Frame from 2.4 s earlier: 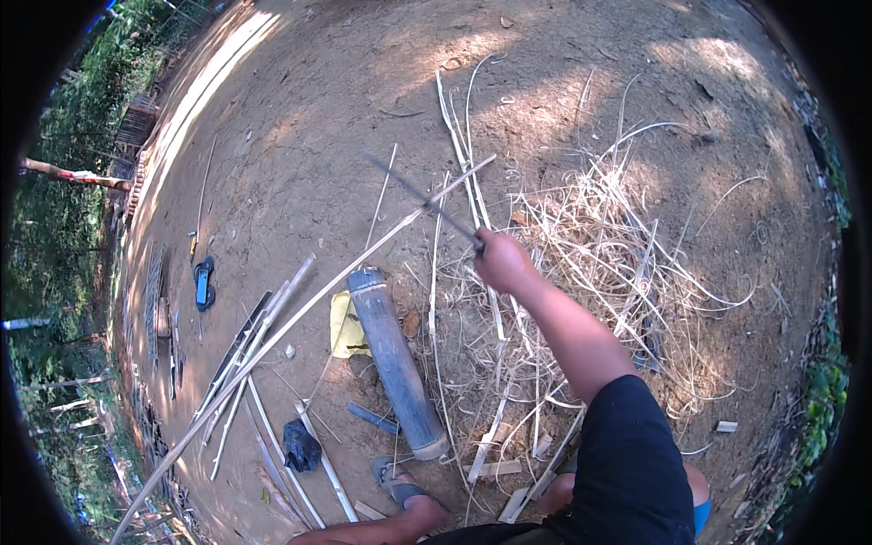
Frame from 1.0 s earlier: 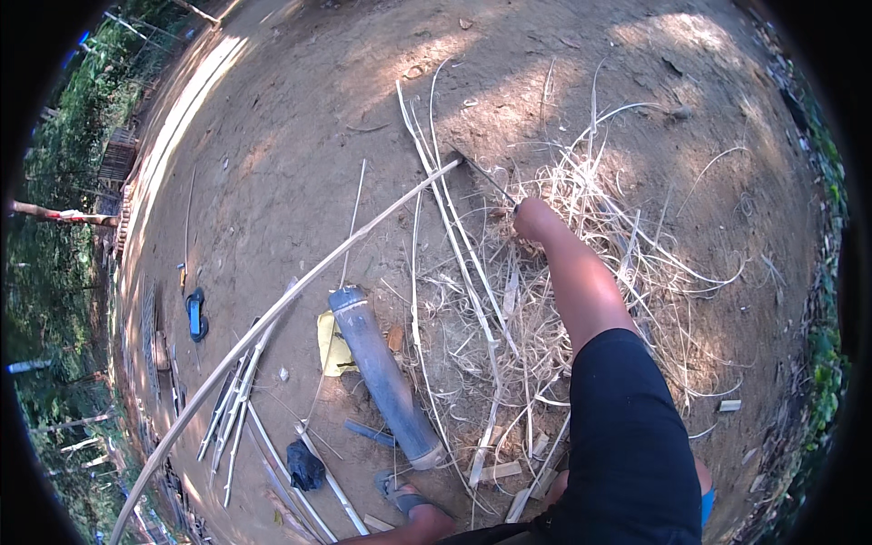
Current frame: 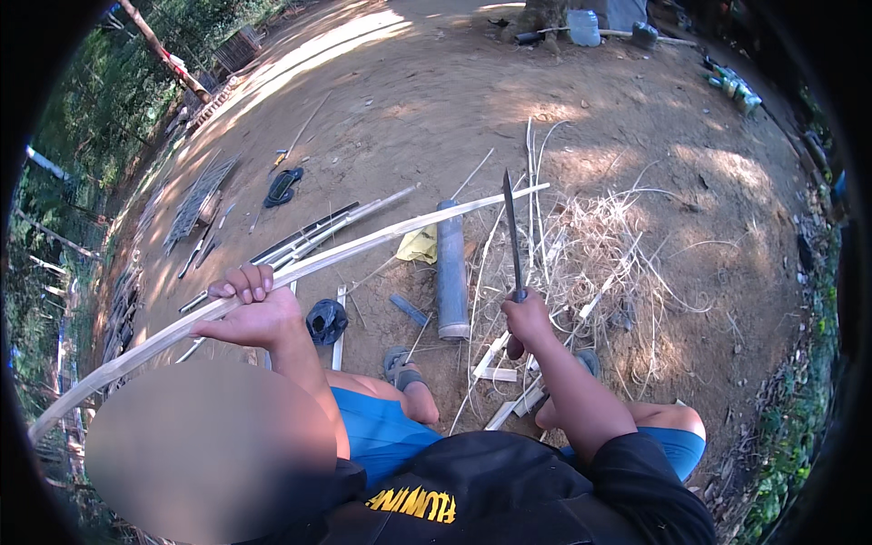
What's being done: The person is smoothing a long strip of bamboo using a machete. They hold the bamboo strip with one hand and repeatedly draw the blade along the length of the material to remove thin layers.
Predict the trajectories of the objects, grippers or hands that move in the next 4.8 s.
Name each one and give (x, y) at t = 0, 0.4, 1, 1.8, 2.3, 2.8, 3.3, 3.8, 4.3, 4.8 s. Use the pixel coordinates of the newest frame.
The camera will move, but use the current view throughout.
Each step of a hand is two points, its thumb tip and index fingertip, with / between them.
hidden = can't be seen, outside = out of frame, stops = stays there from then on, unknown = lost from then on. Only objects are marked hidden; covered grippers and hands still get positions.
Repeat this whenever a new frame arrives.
machete with dark blade: (514, 245) (309, 324) (352, 315) (441, 259) (465, 247) (464, 255) (454, 240) (493, 247) (461, 239) (516, 246)
long pale bamboo strip: (297, 270) (273, 381) (338, 400) (379, 328) (387, 302) (375, 295) (400, 271) (404, 264) (395, 270) (388, 251)
left hand: (184, 341)/(226, 294) (158, 474)/(195, 434) (197, 535)/(232, 488) (165, 508)/(199, 463) (265, 388)/(314, 324) (178, 389)/(245, 344) (157, 359)/(228, 328) (145, 348)/(223, 322) (152, 353)/(218, 327) (112, 274)/(177, 259)
right hand: (503, 304)/(508, 302) (409, 402)/(411, 379) (437, 387)/(441, 366) (484, 329)/(488, 317) (486, 318)/(491, 307) (483, 324)/(487, 311) (486, 303)/(490, 294) (508, 296)/(509, 291) (493, 298)/(494, 290) (531, 288)/(529, 281)

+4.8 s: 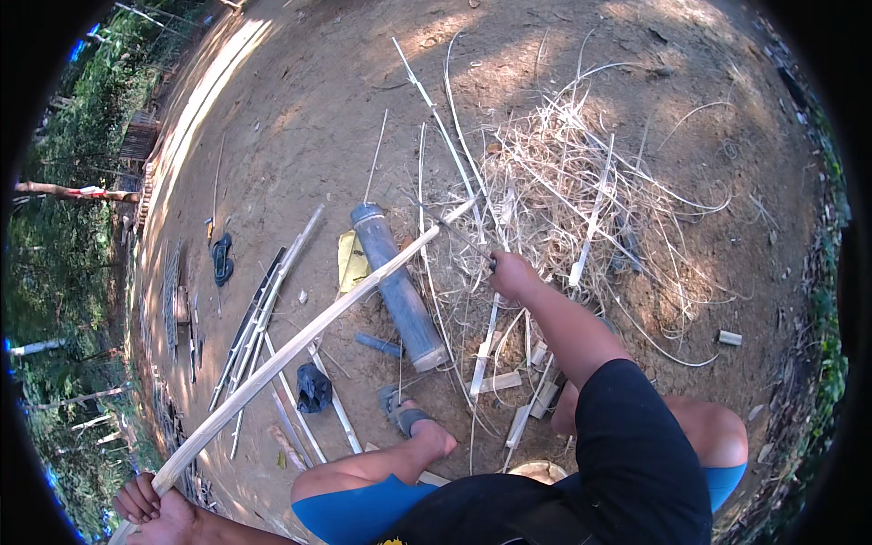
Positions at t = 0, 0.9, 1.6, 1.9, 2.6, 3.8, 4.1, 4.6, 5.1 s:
machete with dark blade: (451, 229) (395, 262) (450, 223) (457, 226) (483, 227) (320, 344) (270, 427) (343, 364) (294, 402)
long pale bamboo strip: (293, 347) (309, 339) (309, 337) (311, 337) (309, 335) (237, 485) (258, 527) (274, 534) (281, 522)
left hand: (124, 542)/(138, 520) (126, 533)/(141, 514) (129, 529)/(146, 512) (127, 526)/(144, 508) (127, 520)/(143, 503) outside/(198, 542) outside outside outside
right hand: (491, 274)/(488, 263) (463, 297)/(461, 287) (491, 268)/(492, 260) (493, 271)/(491, 263) (512, 265)/(512, 258) (392, 406)/(394, 388) (376, 464)/(370, 446) (404, 434)/(406, 413) (395, 452)/(391, 430)

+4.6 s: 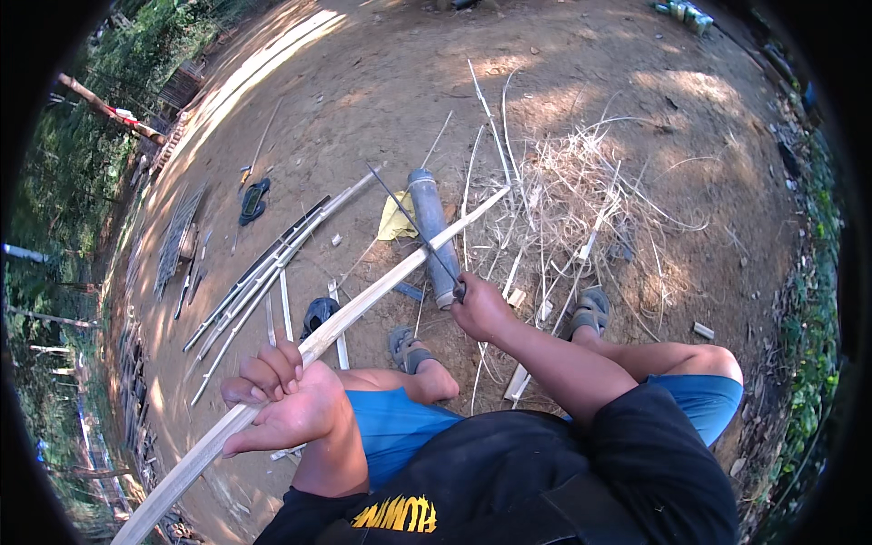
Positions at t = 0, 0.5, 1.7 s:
machete with dark blade: (420, 234) (363, 257) (472, 231)
long pale bamboo strip: (327, 334) (348, 315) (377, 272)
left hand: (221, 458)/(256, 396) (222, 459)/(257, 400) (196, 440)/(242, 383)
right hand: (451, 309)/(456, 293) (442, 322)/(441, 302) (485, 274)/(485, 265)

